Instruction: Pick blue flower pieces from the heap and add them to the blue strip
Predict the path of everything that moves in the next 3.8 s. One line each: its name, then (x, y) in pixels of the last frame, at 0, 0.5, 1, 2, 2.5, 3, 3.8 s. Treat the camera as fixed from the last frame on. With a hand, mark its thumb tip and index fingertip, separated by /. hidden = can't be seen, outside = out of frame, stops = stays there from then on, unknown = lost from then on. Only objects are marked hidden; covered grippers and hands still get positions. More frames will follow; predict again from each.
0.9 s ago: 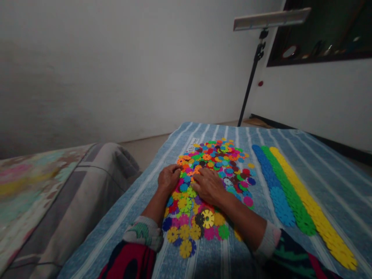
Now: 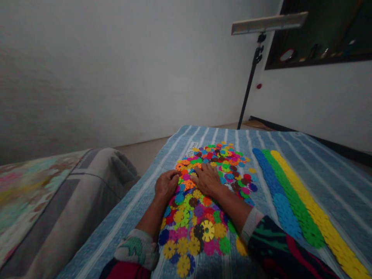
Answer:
right hand: (191, 176)/(195, 169) (189, 194)/(194, 186) (220, 162)/(221, 161) (205, 183)/(205, 181) (197, 179)/(199, 176) (198, 171)/(201, 168) (193, 174)/(197, 172)

